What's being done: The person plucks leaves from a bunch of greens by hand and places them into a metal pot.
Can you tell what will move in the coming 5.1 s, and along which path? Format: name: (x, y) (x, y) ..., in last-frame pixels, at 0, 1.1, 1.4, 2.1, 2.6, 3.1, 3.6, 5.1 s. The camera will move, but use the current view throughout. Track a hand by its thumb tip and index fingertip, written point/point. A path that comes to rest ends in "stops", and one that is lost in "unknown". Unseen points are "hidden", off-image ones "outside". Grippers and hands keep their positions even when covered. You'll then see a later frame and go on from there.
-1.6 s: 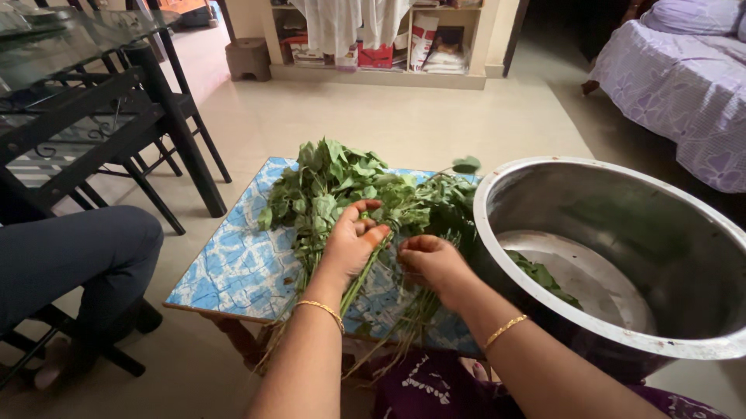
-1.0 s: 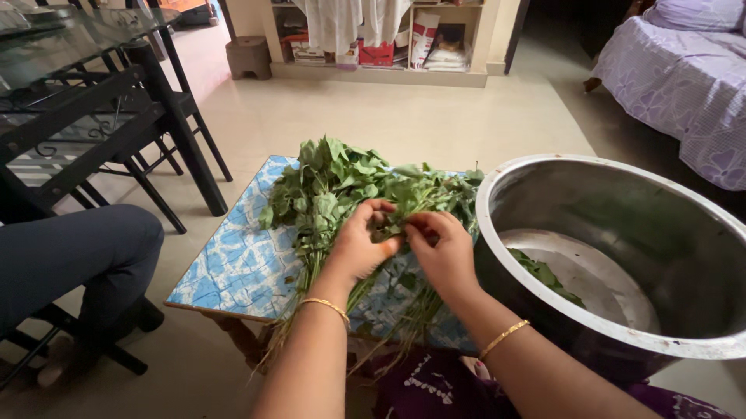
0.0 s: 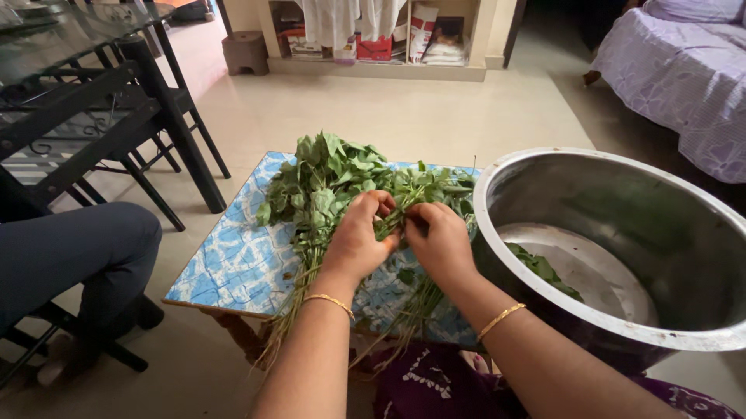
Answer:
small bunch of leafy greens: (396, 216) (350, 128) (342, 132) (402, 238) stops
left hand: (400, 232)/(390, 203) (338, 164)/(307, 148) (337, 180)/(317, 168) (381, 274)/(371, 252) (373, 252)/(367, 247) (365, 228)/(357, 214) (399, 209)/(405, 203) (426, 212)/(422, 200)
right hand: (410, 223)/(411, 214) (431, 243)/(433, 240) (426, 232)/(429, 232) (429, 252)/(451, 228) (426, 257)/(429, 240) (427, 253)/(424, 238) (452, 225)/(445, 224) (618, 210)/(609, 208)

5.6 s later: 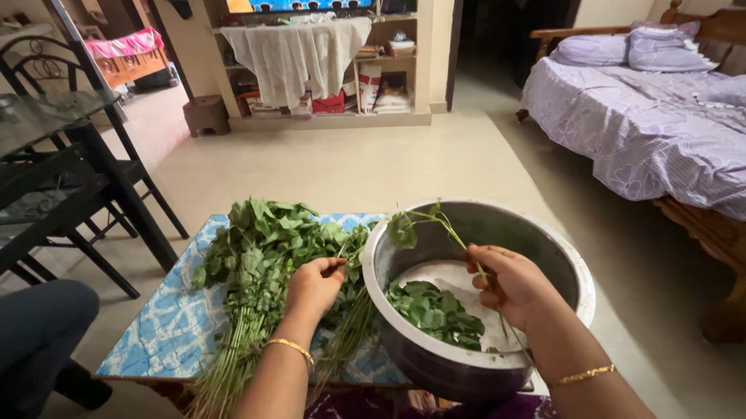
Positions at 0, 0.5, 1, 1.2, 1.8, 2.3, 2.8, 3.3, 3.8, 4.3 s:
thin forked leafy stem: (466, 249) (462, 250) (480, 251) (494, 246) (471, 252) (466, 253) (467, 254) (461, 253) stops
left hand: (346, 266)/(342, 262) (392, 240)/(395, 235) (371, 234)/(376, 231) (403, 247)/(409, 241) (447, 268)/(451, 265) (445, 264)/(445, 268) (332, 264)/(328, 262) (349, 263)/(344, 264) (445, 271)/(437, 271) (433, 269)/(431, 265)
right hand: (475, 247)/(470, 259) (468, 254)/(463, 263) (486, 254)/(485, 256) (483, 251)/(481, 253) (461, 259)/(457, 260) (454, 267)/(451, 259) (455, 266)/(454, 262) (454, 266)/(448, 259) (445, 273)/(445, 263) (452, 272)/(446, 261)

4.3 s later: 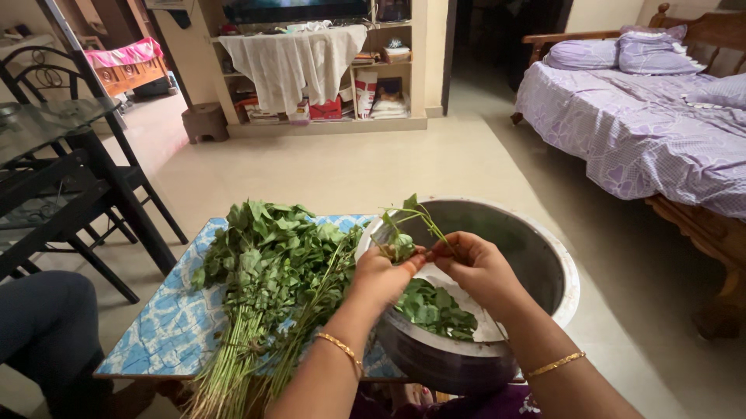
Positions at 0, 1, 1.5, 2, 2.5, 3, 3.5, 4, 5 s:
thin forked leafy stem: (449, 246) (450, 241) (451, 241) (451, 241) (460, 235) (456, 240) (473, 242) (464, 248) (456, 251)
left hand: (421, 258)/(420, 255) (328, 264)/(315, 266) (329, 266)/(318, 271) (328, 272)/(322, 269) (358, 218)/(384, 237) (408, 233)/(406, 237) (377, 233)/(385, 235) (391, 241)/(394, 239) (405, 246)/(396, 247)
right hand: (439, 261)/(434, 251) (445, 249)/(442, 249) (445, 251)/(441, 249) (445, 251)/(440, 249) (463, 238)/(456, 249) (461, 245)/(454, 254) (476, 246)/(477, 248) (466, 253)/(463, 251) (462, 256)/(453, 262)

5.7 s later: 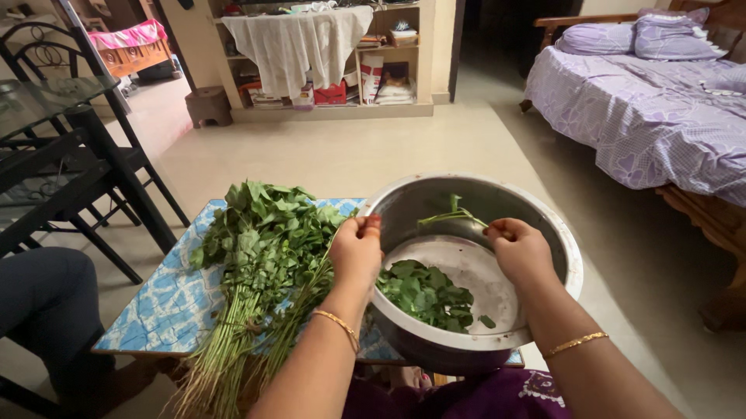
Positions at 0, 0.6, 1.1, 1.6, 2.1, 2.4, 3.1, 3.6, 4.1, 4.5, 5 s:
thin forked leafy stem: (484, 226) (453, 240) (476, 221) (468, 228) (323, 261) hidden hidden hidden hidden hidden hidden
long leafy stem: hidden hidden hidden hidden hidden hidden hidden (311, 268) (315, 228) (429, 238) (444, 228)
left hand: (380, 218)/(379, 227) (427, 241)/(420, 238) (410, 224)/(403, 224) (435, 257)/(437, 257) (307, 252)/(313, 256) (341, 289)/(344, 284) (291, 267)/(293, 258) (301, 279)/(305, 271) (317, 206)/(321, 201) (431, 251)/(430, 230) (414, 209)/(422, 214)
right hand: (489, 233)/(488, 227) (461, 246)/(457, 241) (478, 225)/(476, 227) (479, 222)/(475, 224) (450, 358)/(406, 301) (457, 363)/(414, 320) (423, 319)/(416, 297) (424, 272)/(428, 272) (421, 249)/(420, 253) (445, 216)/(433, 220) (441, 235)/(432, 220)

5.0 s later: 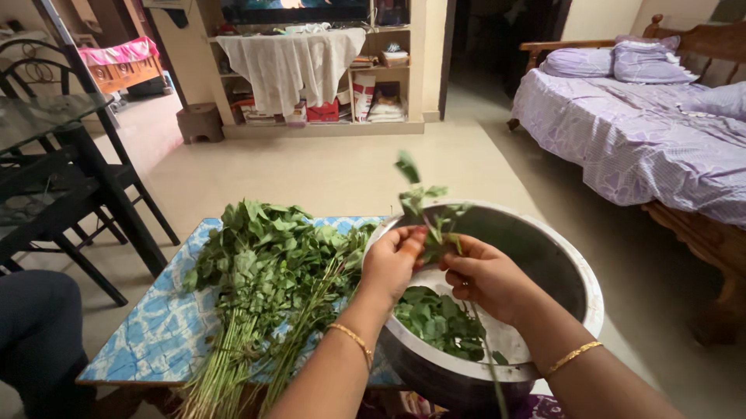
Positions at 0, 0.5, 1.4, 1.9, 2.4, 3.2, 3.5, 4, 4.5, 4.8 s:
long leafy stem: (449, 250) (445, 257) (462, 253) (460, 255) (471, 254) (452, 264) (465, 257) (465, 256) (457, 261) (449, 262)
left hand: (418, 231)/(426, 235) (428, 254)/(426, 236) (425, 248)/(427, 243) (429, 255)/(425, 260) (407, 240)/(408, 245) (440, 256)/(434, 263) (415, 250)/(412, 254) (418, 249)/(420, 245) (436, 260)/(435, 262) (419, 248)/(413, 248)
right hand: (447, 258)/(436, 242) (453, 259)/(444, 240) (473, 255)/(452, 237) (464, 255)/(463, 253) (474, 252)/(469, 257) (454, 265)/(454, 271) (467, 257)/(467, 260) (467, 254)/(463, 258) (460, 260)/(455, 263) (452, 261)/(446, 263)

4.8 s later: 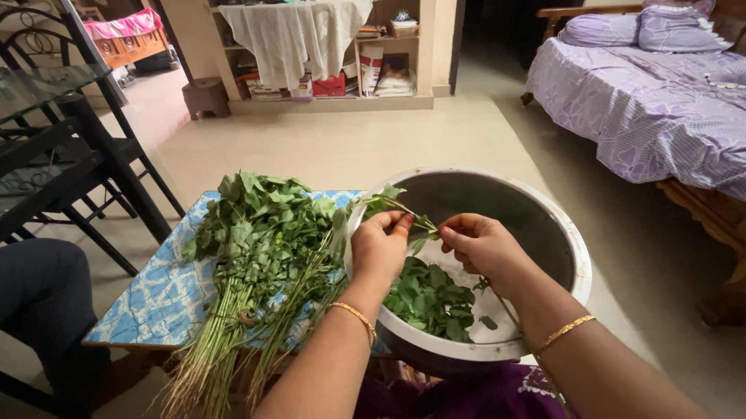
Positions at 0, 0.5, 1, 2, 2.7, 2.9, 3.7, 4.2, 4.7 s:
long leafy stem: (441, 233) (434, 232) (454, 228) (461, 228) (457, 229) (456, 229) (457, 226) stops
left hand: (411, 218)/(405, 218) (401, 210)/(397, 211) (384, 206)/(385, 209) (401, 222)/(403, 217) (416, 217)/(412, 223) (433, 225)/(428, 235) (440, 232)/(437, 233) (415, 228)/(412, 222) (441, 243)/(436, 248)
right hand: (443, 231)/(437, 233) (435, 231)/(432, 236) (456, 227)/(454, 230) (458, 231)/(461, 226) (455, 232)/(456, 229) (455, 230)/(456, 227) (454, 230)/(457, 227) (463, 225)/(464, 223) (461, 226)/(460, 224)

